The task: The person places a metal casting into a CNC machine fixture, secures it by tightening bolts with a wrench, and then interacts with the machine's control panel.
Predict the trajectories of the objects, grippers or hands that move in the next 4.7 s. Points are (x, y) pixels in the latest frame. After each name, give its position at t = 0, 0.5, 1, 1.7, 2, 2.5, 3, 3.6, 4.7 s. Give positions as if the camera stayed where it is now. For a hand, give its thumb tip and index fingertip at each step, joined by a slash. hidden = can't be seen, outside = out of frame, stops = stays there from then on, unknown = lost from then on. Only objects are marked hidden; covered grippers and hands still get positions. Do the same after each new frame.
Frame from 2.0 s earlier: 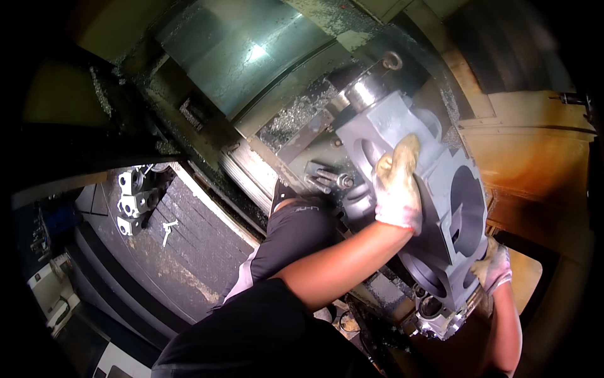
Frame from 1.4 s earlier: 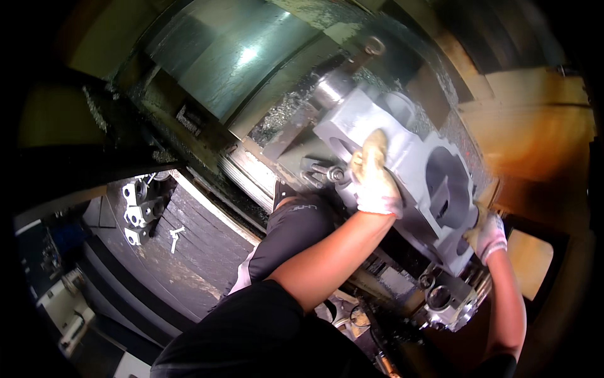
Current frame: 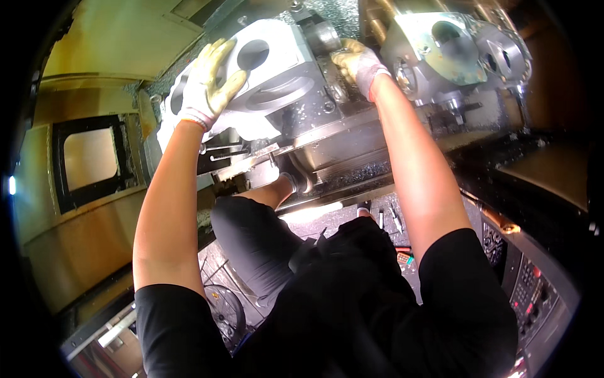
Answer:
small dark adjusting bolt: hidden (270, 161) (270, 161) (270, 161) (270, 161) (270, 161) (270, 161) hidden (256, 169)
left hand: (244, 76)/(233, 43) (238, 72)/(229, 44) (237, 69)/(226, 44) (245, 192)/(242, 173) (255, 191)/(253, 172) (256, 194)/(257, 175) (258, 194)/(260, 175) (273, 184)/(271, 167) (266, 216)/(254, 192)
right hand: (330, 59)/(339, 46) (329, 55)/(335, 47) (337, 48)/(337, 46) (329, 53)/(332, 45) (333, 50)/(340, 42) (332, 54)/(334, 53) (334, 53)/(334, 60) (338, 53)/(345, 62) (278, 159)/(277, 158)

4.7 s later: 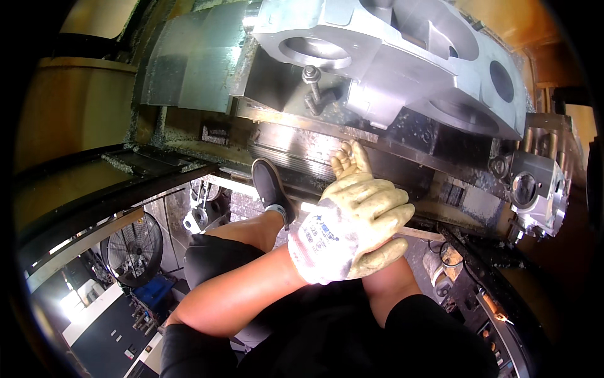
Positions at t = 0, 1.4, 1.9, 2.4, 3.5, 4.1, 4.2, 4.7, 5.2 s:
small dark adjusting bolt: (345, 147) (366, 142) (364, 147) (357, 149) stops
left hand: (398, 245)/(408, 210) (429, 244)/(418, 224) (415, 256)/(413, 232) (408, 259)/(413, 226) (408, 254)/(413, 221) (407, 237)/(414, 211) (405, 220)/(402, 200) (302, 118)/(294, 105) (307, 110)/(306, 104)
right hand: (363, 151)/(357, 146) (382, 135)/(363, 133) (380, 138)/(365, 136) (369, 140)/(359, 138) (367, 140)/(359, 140) (370, 148)/(350, 145) (375, 157)/(360, 156) (473, 58)/(485, 36) (478, 60)/(488, 39)

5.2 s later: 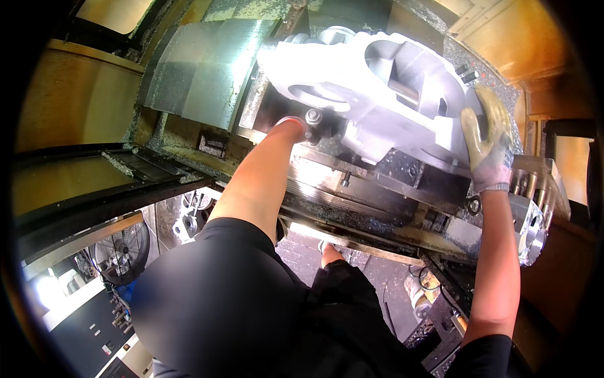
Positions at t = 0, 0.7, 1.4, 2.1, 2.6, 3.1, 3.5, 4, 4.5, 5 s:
slotted steel strap clamp with nut: (314, 126) (316, 126) (311, 112) (312, 111) (318, 109) (316, 106) (311, 105) (313, 107) (321, 110) (321, 111)
left hand: (306, 137)/(305, 130) (314, 123)/(317, 122) (286, 93)/(294, 95) (288, 98)/(290, 95) (321, 125)/(301, 104) (326, 115)/(296, 114) (327, 120)/(291, 100) (321, 118)/(297, 98) (326, 115)/(308, 102) (324, 117)/(310, 101)

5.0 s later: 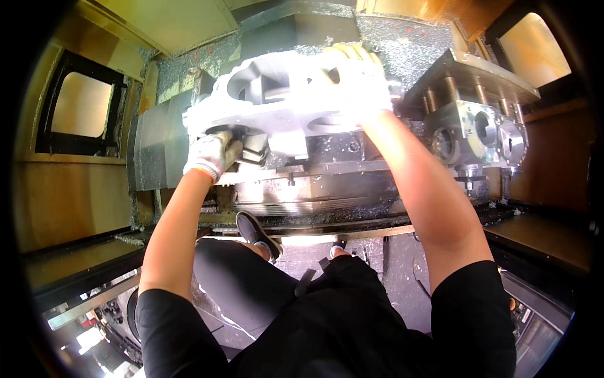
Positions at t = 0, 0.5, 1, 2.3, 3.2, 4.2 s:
dark steel strap clamp with nut: hidden hidden (348, 36) (332, 45) stops
left hand: (239, 144)/(228, 138) (252, 74)/(239, 62) (254, 76)/(241, 67) stops
right hand: (321, 71)/(333, 52) (362, 51)/(378, 38) (340, 30)/(347, 33) (322, 41)/(340, 33) (343, 44)/(336, 39) (329, 43)/(340, 30)

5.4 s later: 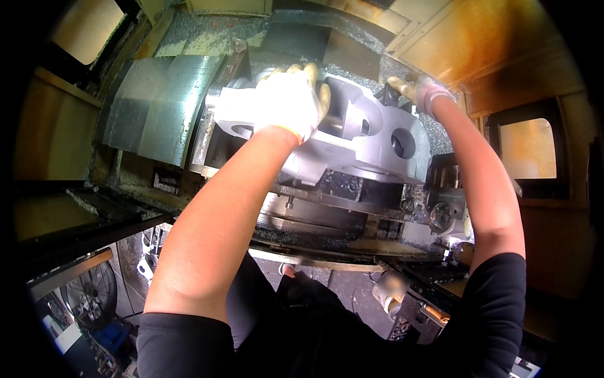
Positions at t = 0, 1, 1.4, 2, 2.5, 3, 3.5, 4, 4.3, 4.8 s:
steel wrench: hidden hidden hidden hidden hidden hidden hidden hidden (363, 208) (343, 204)
left hand: (323, 89)/(309, 73) (322, 88)/(308, 72) (325, 87)/(311, 70) (315, 72)/(302, 52) (239, 207)/(241, 195) (287, 198)/(279, 194) (292, 193)/(289, 196) (296, 241)/(282, 229) (279, 251)/(266, 231) (281, 262)/(287, 240)
right hand: (389, 79)/(404, 91) (390, 95)/(391, 88) (389, 90)/(392, 89) (414, 173)/(409, 170) (394, 154)/(392, 157) (428, 192)/(421, 183) (341, 190)/(358, 179) (349, 177)/(352, 175) (357, 211)/(359, 218) (354, 239)/(351, 239)

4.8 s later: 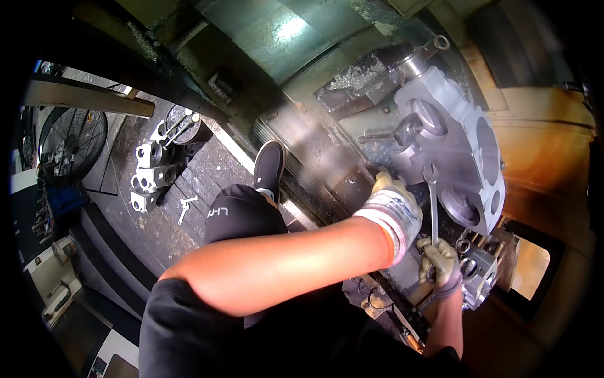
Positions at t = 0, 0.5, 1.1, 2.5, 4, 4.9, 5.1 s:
steel wrench: (434, 215) (435, 196) (399, 176) (411, 179) (510, 199) (509, 190) (518, 216)
left hand: (390, 239)/(399, 220) (362, 257)/(392, 220) (379, 201)/(368, 183) (384, 146)/(365, 118) (477, 135)/(483, 113) (475, 132)/(481, 110) (471, 131)/(476, 107)
right hand: (428, 248)/(421, 246) (436, 218)/(427, 219) (374, 198)/(363, 195) (399, 198)/(395, 205) (509, 215)/(506, 225) (503, 188)/(500, 193) (514, 237)/(506, 241)

